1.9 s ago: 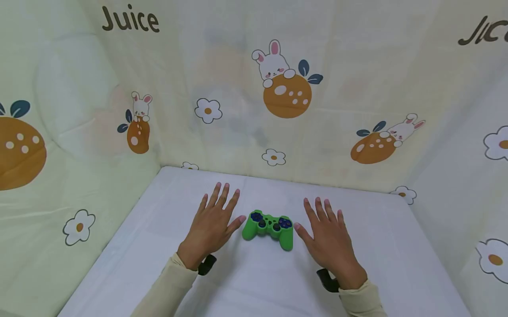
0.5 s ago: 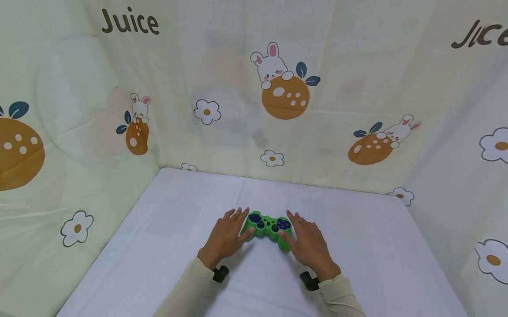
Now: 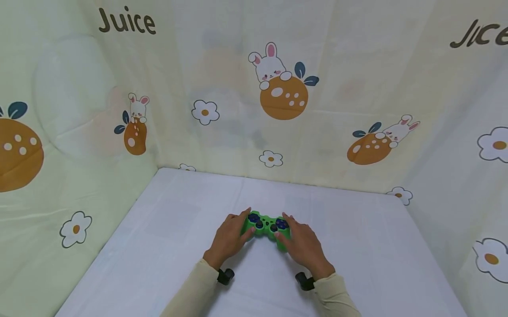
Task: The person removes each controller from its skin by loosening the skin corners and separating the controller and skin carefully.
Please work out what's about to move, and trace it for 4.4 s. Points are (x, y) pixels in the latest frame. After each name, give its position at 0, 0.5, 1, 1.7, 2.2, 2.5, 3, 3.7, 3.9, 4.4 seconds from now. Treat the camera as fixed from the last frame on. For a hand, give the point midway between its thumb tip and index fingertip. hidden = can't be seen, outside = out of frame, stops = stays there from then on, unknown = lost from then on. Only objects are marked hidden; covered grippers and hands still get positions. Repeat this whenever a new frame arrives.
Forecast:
green silicone controller skin: (267, 226) (266, 226) (267, 226) (265, 228) (265, 230) (265, 230) (265, 231) (265, 236) stops

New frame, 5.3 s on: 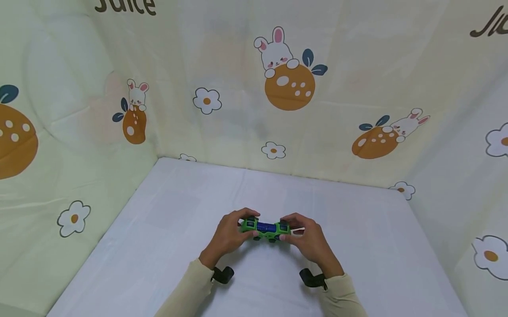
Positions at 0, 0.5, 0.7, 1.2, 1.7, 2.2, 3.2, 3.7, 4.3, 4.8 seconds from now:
left hand: (267, 222) (268, 228) (268, 230) (265, 230) (265, 227) (266, 230) (268, 232) stops
right hand: (287, 226) (286, 230) (286, 231) (284, 231) (285, 230) (285, 233) (277, 234) (281, 236) (287, 238) (285, 238)

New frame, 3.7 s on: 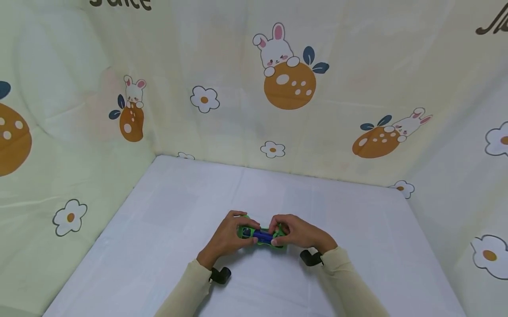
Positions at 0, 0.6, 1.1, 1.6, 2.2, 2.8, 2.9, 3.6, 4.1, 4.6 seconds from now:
right hand: (279, 236) (286, 238) (284, 238) (289, 240) (288, 240) (287, 243) (288, 243) (296, 245) (287, 236) (279, 236)

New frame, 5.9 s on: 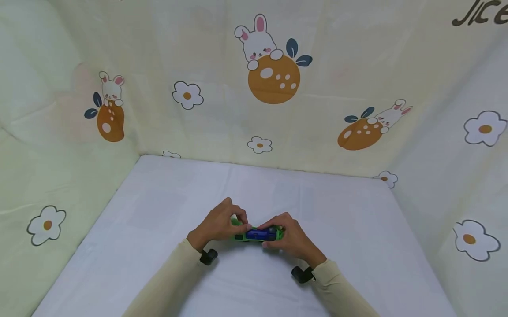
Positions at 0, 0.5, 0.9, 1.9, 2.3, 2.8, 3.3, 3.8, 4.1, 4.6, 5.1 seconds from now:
left hand: (256, 226) (252, 229) (253, 228) (248, 230) (253, 234) (255, 236) (253, 237) (248, 236) (246, 236) stops

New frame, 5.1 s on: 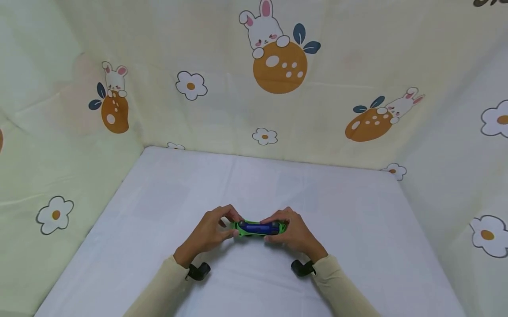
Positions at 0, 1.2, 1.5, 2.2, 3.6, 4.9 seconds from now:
dark blue game controller: (259, 228) (259, 228) (259, 228) (259, 228) (253, 217) (253, 217)
green silicone controller skin: (259, 230) (258, 229) (258, 229) (259, 228) (253, 220) (253, 219)
left hand: (248, 227) (251, 232) (251, 232) (247, 235) (245, 209) (242, 216)
right hand: (270, 228) (271, 228) (270, 228) (273, 228) (275, 212) (279, 213)

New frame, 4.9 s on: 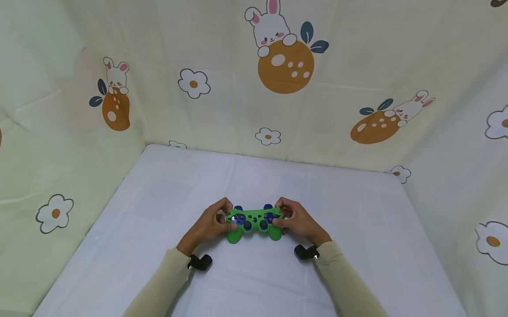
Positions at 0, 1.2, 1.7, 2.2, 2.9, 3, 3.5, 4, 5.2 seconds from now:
left hand: (244, 218) (246, 212) (244, 214) (244, 214) (243, 217) (243, 216) (255, 213) (260, 211) (260, 212)
right hand: (282, 215) (282, 215) (282, 215) (282, 215) (282, 214) (282, 214) (280, 212) (279, 211) (265, 212)

